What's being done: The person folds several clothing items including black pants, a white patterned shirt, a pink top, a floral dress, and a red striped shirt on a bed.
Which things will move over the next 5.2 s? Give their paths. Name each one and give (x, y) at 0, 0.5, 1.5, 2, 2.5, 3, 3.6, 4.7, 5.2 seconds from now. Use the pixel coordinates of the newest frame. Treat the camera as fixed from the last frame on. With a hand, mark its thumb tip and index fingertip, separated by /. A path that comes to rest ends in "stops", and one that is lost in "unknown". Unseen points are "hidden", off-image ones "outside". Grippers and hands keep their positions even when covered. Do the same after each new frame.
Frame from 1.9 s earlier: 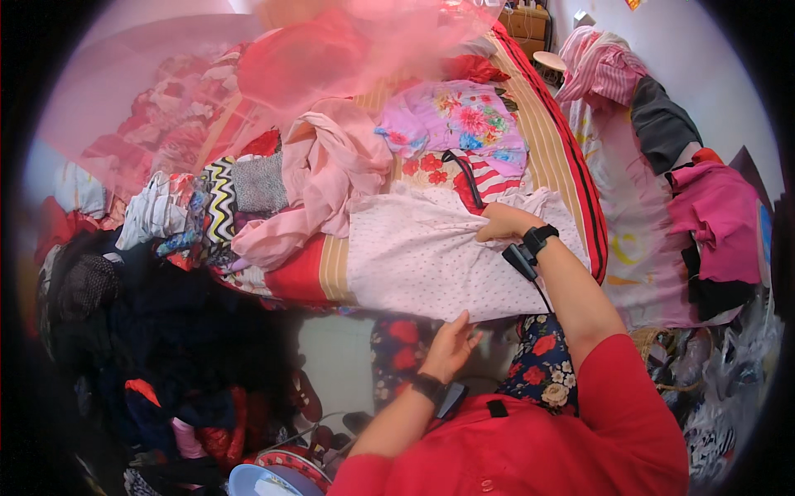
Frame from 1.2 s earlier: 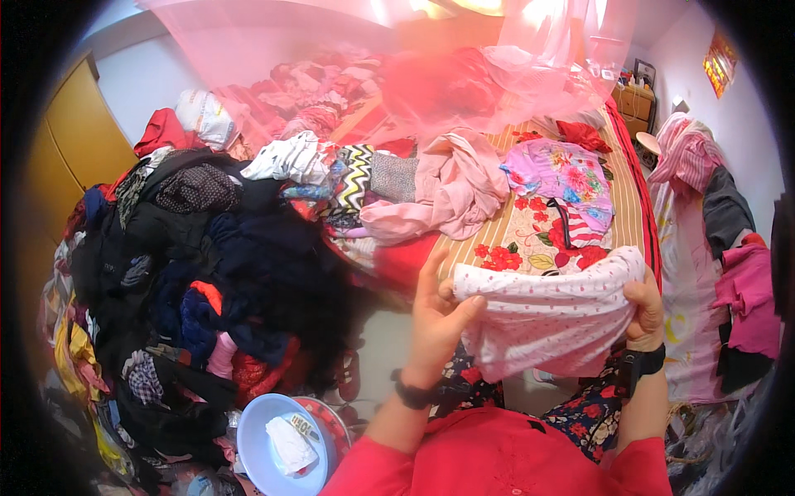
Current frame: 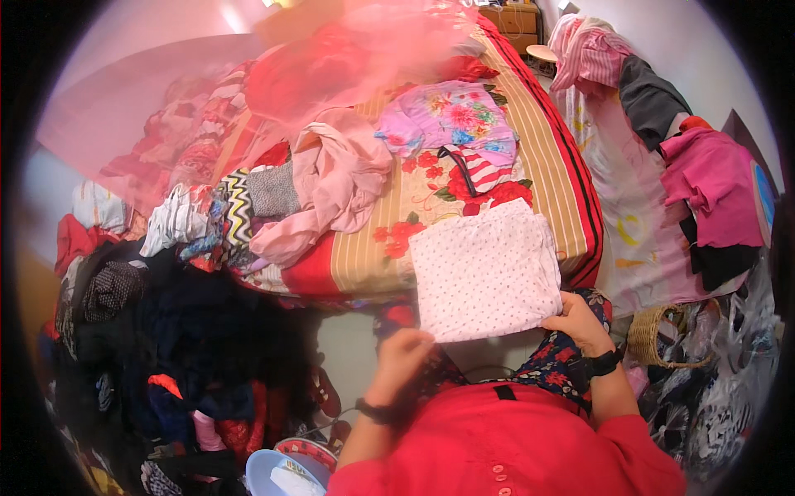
white patterned shirt: (486, 273) (476, 235) (472, 230) (377, 266) (141, 245) (153, 229) stops
pink floral dress: (450, 122) (450, 122) (450, 122) (450, 122) (450, 122) (450, 122) (450, 122) (452, 118) (464, 184)
left hand: (428, 336)/(427, 335) (447, 239)/(435, 210) (474, 268)/(463, 225) (344, 255)/(342, 240) (148, 252)/(156, 253) (349, 291)/(350, 284) (372, 211)/(364, 198) (439, 125)/(437, 124) (453, 269)/(461, 268)
right hand: (544, 313)/(538, 295) (507, 216)/(515, 192) (512, 226)/(511, 212) (402, 260)/(395, 233) (484, 270)/(485, 263) (514, 227)/(519, 216) (508, 232)/(515, 219) (497, 236)/(505, 223) (500, 237)/(509, 218)

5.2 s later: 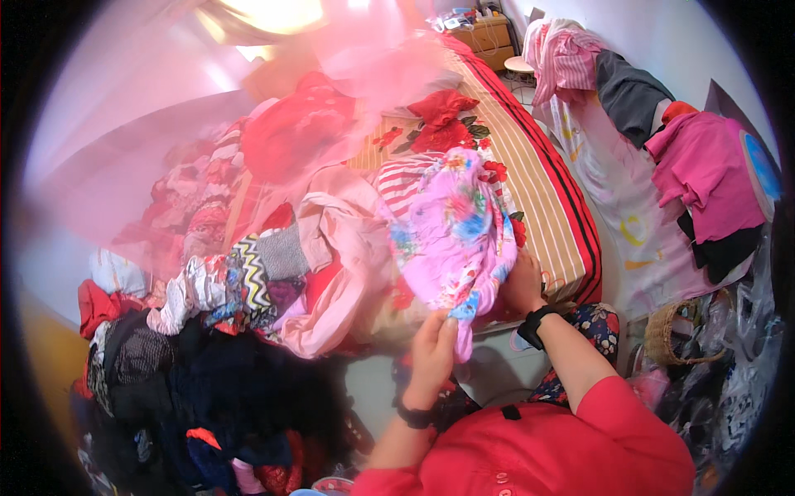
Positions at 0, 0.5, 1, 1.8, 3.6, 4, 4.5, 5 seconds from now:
pink floral dress: (453, 236) (461, 260) (438, 177) (456, 304) (503, 269) (470, 225) (466, 266) (475, 276)
left hand: (452, 318)/(460, 315) (470, 359)/(470, 351) (242, 276)/(239, 267) (225, 147)/(248, 87) (78, 161)/(61, 139) (324, 120)/(305, 102) (370, 358)/(367, 355) (413, 374)/(414, 368)
right hand: (503, 269)/(510, 249) (503, 258)/(496, 239) unknown

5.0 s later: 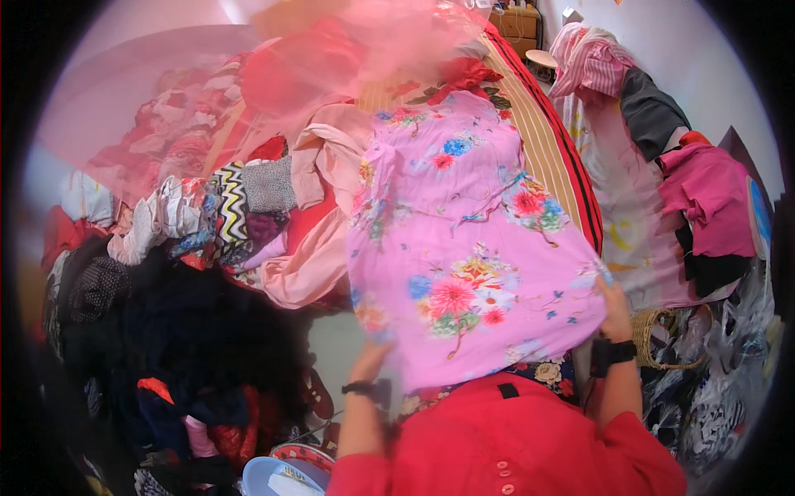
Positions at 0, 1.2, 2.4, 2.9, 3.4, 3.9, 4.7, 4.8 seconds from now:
pink floral dress: (466, 242) (496, 111) (507, 271) (502, 270) (504, 256) (484, 250) (494, 257) (492, 258)
left hand: (388, 338)/(388, 331) (144, 100)/(173, 74) (326, 381)/(331, 362) (363, 393)/(360, 382) (419, 224)/(408, 215) (383, 213)/(379, 221) (377, 291)/(383, 292) (387, 308)/(390, 309)
right hand: (594, 281)/(589, 275) (708, 46)/(697, 48) (654, 313)/(643, 309) (606, 351)/(599, 351) (592, 295)/(593, 292) (524, 217)/(524, 209) (588, 333)/(586, 321) (587, 339)/(583, 330)

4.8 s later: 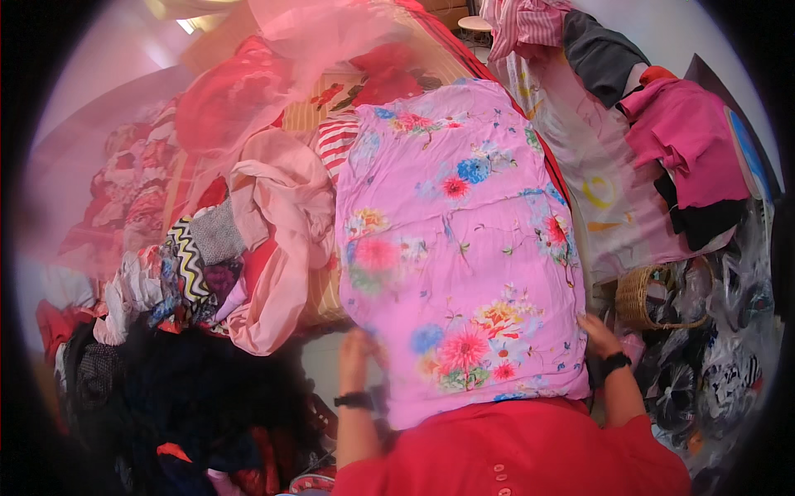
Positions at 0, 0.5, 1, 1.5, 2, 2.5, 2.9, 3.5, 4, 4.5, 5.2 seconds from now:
pink floral dress: (460, 254) (464, 255) (469, 274) (471, 313) (470, 339) (457, 236) (448, 199) (442, 203) (442, 203) (426, 207) (453, 204)
left hand: (361, 330)/(366, 329) (396, 394)/(404, 389) (309, 403)/(319, 383) (260, 443)/(256, 415) (247, 424)/(229, 453) (261, 261)/(252, 245) (336, 181)/(331, 170) (450, 279)/(456, 278) (455, 282)/(457, 280) (456, 290)/(462, 291) (434, 291)/(437, 288)
right hand: (578, 319)/(572, 309) (590, 356)/(582, 350) (654, 337)/(634, 318) (706, 351)/(682, 338) (722, 335)/(701, 325) (649, 180)/(640, 167) (546, 130)/(533, 133) (504, 277)/(500, 257) (461, 175)/(459, 165) (446, 146)/(431, 113) (477, 115)/(481, 117)

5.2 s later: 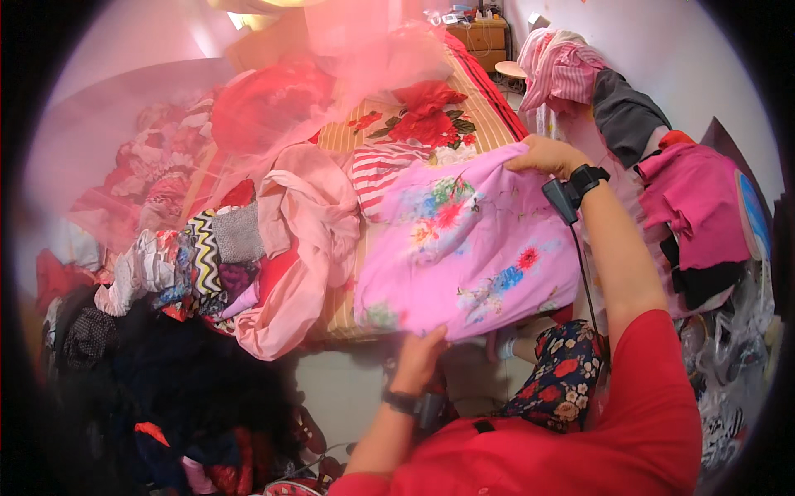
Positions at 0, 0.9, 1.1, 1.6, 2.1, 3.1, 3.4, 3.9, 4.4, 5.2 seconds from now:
pink floral dress: (472, 246) (482, 264) (456, 265) (464, 288) (449, 250) (465, 277) (468, 297) (452, 251) (453, 240) (469, 269)
left hand: (441, 325)/(444, 323) (239, 241)/(243, 221) (230, 240)/(227, 220) (282, 284)/(267, 234) (262, 197)/(258, 180) (370, 352)/(374, 347) (363, 374)/(369, 368) (344, 246)/(344, 241) (409, 285)/(404, 258) (362, 257)/(363, 245)
right hand: (507, 163)/(510, 166) (620, 89)/(597, 84) (598, 138)/(590, 133) (636, 188)/(616, 152) (590, 134)/(593, 126) (564, 314)/(567, 309) (574, 335)/(579, 333) (548, 185)/(550, 186) (509, 261)/(507, 235) (560, 197)/(562, 196)

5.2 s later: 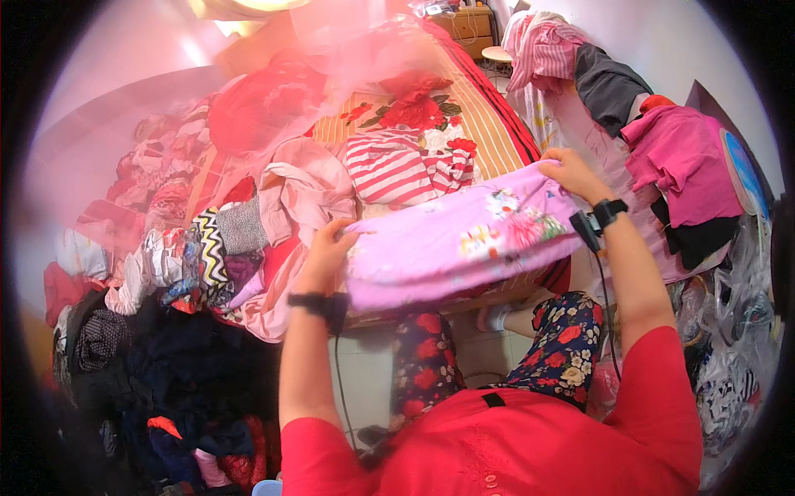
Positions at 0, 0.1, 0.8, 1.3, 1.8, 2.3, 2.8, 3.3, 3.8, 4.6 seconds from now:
left hand: (357, 234)/(358, 223) (355, 234)/(347, 220) (409, 266)/(415, 256) (412, 284)/(412, 273) (433, 260)/(418, 231) (391, 265)/(370, 241) (393, 258)/(380, 234) (422, 260)/(410, 233) (380, 260)/(356, 244) (376, 266)/(370, 262)
right hand: (542, 163)/(544, 163) (530, 168)/(533, 168) (494, 239)/(487, 227) (499, 271)/(498, 261) (437, 249)/(438, 228) (510, 222)/(523, 200) (492, 222)/(505, 200) (466, 241)/(471, 216) (522, 225)/(534, 203) (442, 259)/(446, 235)

